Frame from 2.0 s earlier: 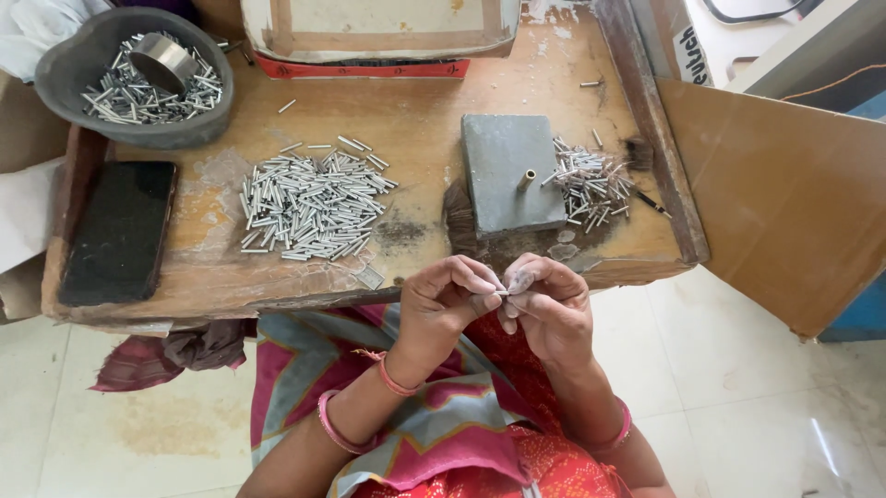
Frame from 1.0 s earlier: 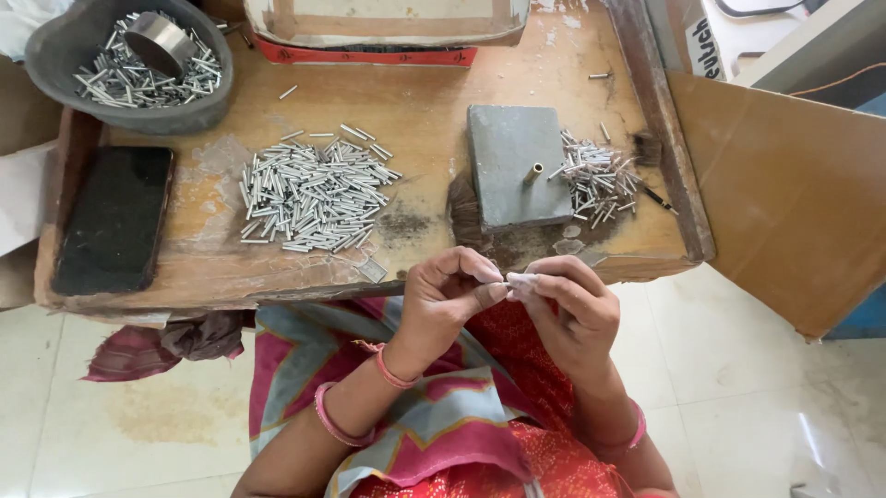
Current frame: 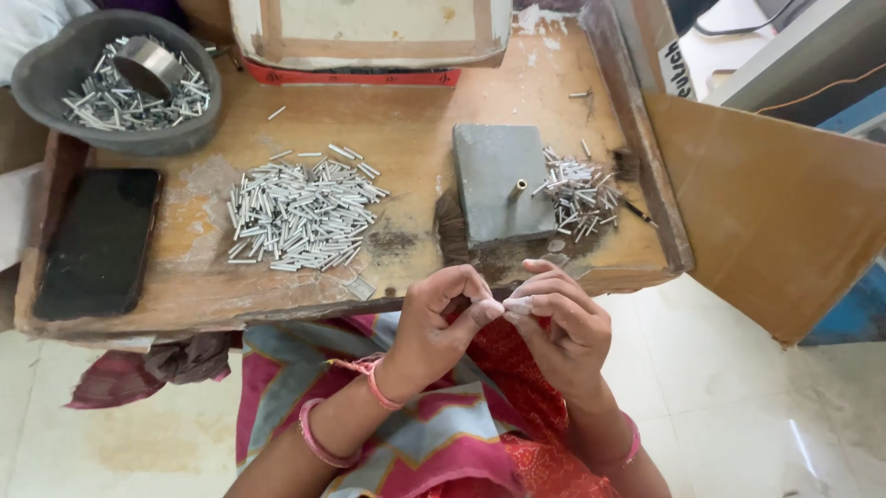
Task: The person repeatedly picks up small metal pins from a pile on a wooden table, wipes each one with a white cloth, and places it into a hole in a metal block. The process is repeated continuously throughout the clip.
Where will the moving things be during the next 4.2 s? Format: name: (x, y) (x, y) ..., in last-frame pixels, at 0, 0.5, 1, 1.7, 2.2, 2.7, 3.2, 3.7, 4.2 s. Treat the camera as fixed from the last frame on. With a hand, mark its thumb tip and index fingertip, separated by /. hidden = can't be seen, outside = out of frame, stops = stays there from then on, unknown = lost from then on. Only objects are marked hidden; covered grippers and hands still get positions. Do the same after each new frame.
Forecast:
left hand: (498, 308)/(483, 311) (501, 308)/(488, 320) (500, 304)/(487, 309) (454, 207)/(452, 200) (415, 151)/(445, 159) (428, 196)/(428, 188) (437, 216)/(438, 208) (451, 197)/(451, 190) (470, 241)/(485, 230)
right hand: (506, 309)/(517, 305) (517, 302)/(524, 299) (506, 305)/(512, 303) (537, 222)/(540, 218) (458, 236)/(458, 225) (448, 204)/(447, 197) (464, 209)/(466, 195) (488, 287)/(487, 275) (500, 286)/(504, 280)

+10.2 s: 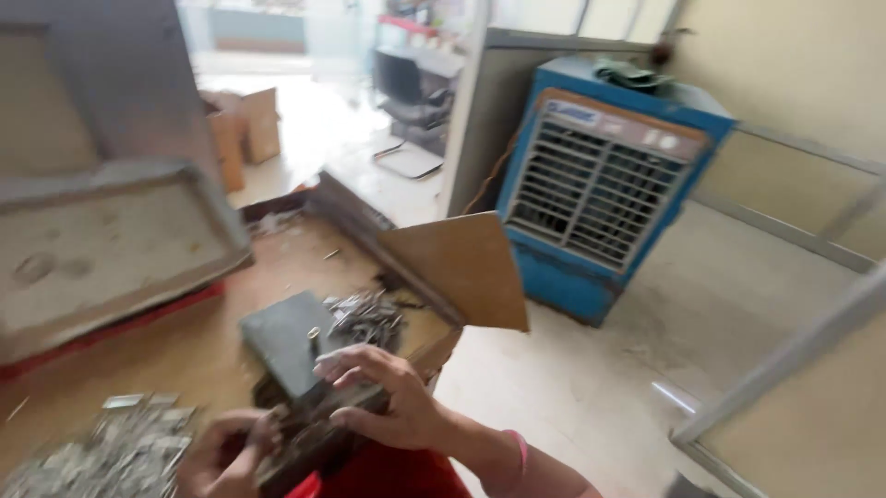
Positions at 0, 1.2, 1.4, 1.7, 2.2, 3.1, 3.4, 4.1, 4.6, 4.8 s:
small metal pin: hidden (336, 391) (332, 394) (313, 377) (302, 376) (309, 385) (305, 368) (304, 367) (304, 367) (307, 379)
right hand: (337, 409)/(327, 360) (347, 383)/(342, 381) (344, 386)/(338, 383) (328, 359)/(322, 358) (317, 371)/(301, 365) (329, 388)/(326, 381) (315, 360)/(312, 354) (312, 383)/(289, 360) (310, 360)/(311, 356) (330, 369)/(326, 368)

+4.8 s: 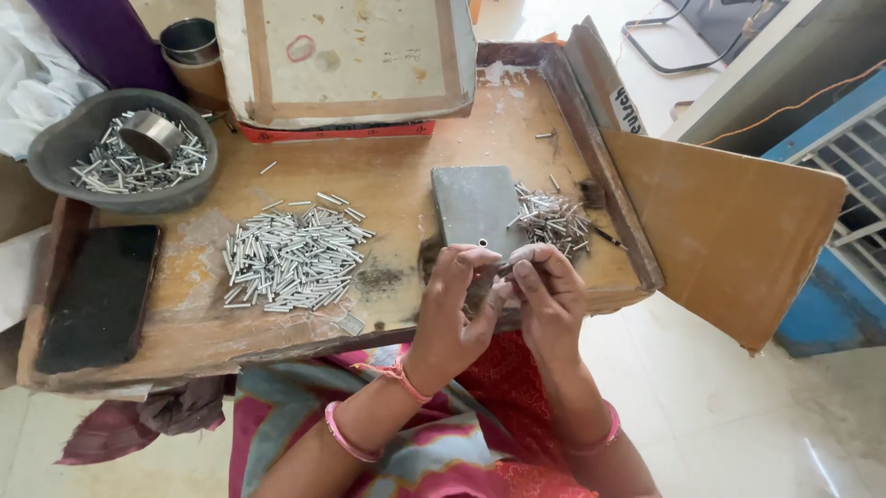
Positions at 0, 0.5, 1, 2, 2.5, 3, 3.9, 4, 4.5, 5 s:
small metal pin: (503, 267) (458, 288) (411, 311) hidden hidden hidden hidden hidden hidden hidden
small metal pin: hidden hidden hidden hidden hidden (485, 310) (486, 332) (483, 332) (481, 335) (486, 340)
left hand: (498, 290)/(492, 260) (467, 338)/(475, 319) (397, 314)/(395, 310) (437, 306)/(439, 291) (364, 253)/(371, 248) (466, 317)/(478, 309) (473, 340)/(472, 336) (476, 342)/(468, 336) (476, 345)/(466, 340) (481, 347)/(469, 344)
right hand: (521, 266)/(518, 263) (493, 326)/(494, 314) (450, 309)/(450, 297) (509, 313)/(509, 308) (506, 310)/(507, 306) (497, 314)/(489, 310) (501, 341)/(504, 332) (503, 340)/(504, 331) (498, 339)/(497, 333) (505, 342)/(502, 337)

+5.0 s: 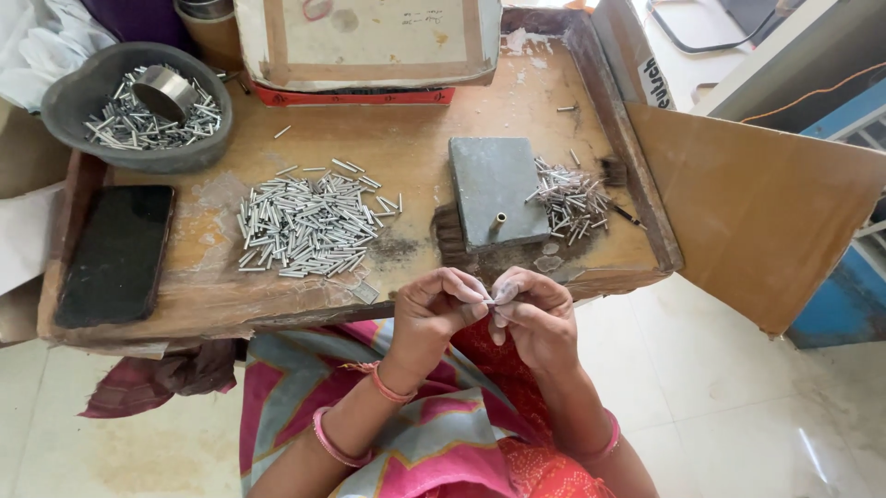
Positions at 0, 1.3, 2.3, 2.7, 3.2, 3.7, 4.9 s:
left hand: (485, 308)/(473, 305) (489, 308)/(481, 307) (495, 309)/(482, 310) (496, 307)/(476, 320) (485, 300)/(471, 311) (446, 200)/(440, 200) (433, 220)/(434, 209)
right hand: (510, 305)/(507, 299) (507, 309)/(510, 297) (505, 309)/(512, 302) (506, 307)/(516, 301) (494, 308)/(498, 301) (540, 202)/(549, 186) (454, 227)/(455, 218)

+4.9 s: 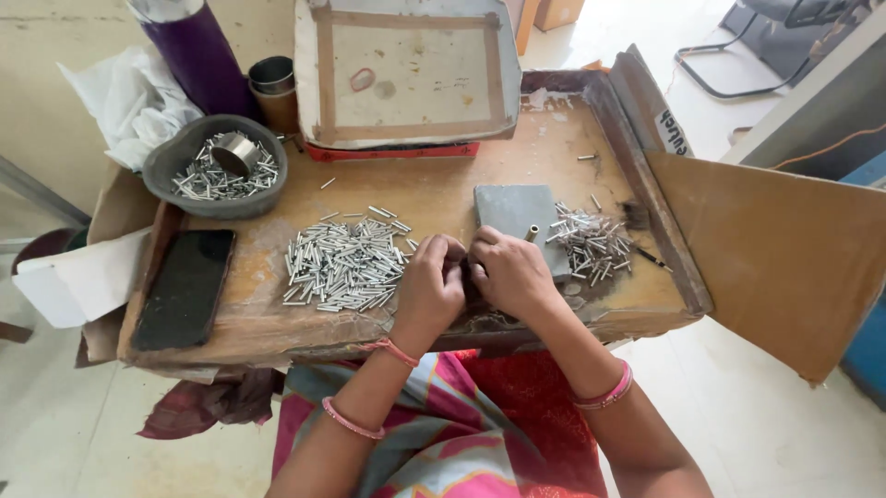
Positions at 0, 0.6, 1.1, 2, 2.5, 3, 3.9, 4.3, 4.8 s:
small metal pin: hidden hidden (537, 294) hidden hidden (526, 261) (530, 261) (531, 261) (530, 296)
left hand: (456, 262)/(457, 252) (473, 259)/(467, 251) (478, 225)/(473, 225) (517, 316)/(514, 317) (536, 248)/(531, 237) (523, 273)/(515, 263) (518, 272)/(510, 263) (520, 281)/(514, 257) (521, 300)/(514, 306)
right hand: (476, 269)/(477, 261) (521, 274)/(514, 269) (524, 300)/(525, 295) (530, 327)/(536, 313) (556, 305)/(553, 300) (538, 252)/(536, 251) (530, 272)/(522, 243) (539, 257)/(540, 257) (563, 299)/(561, 295)

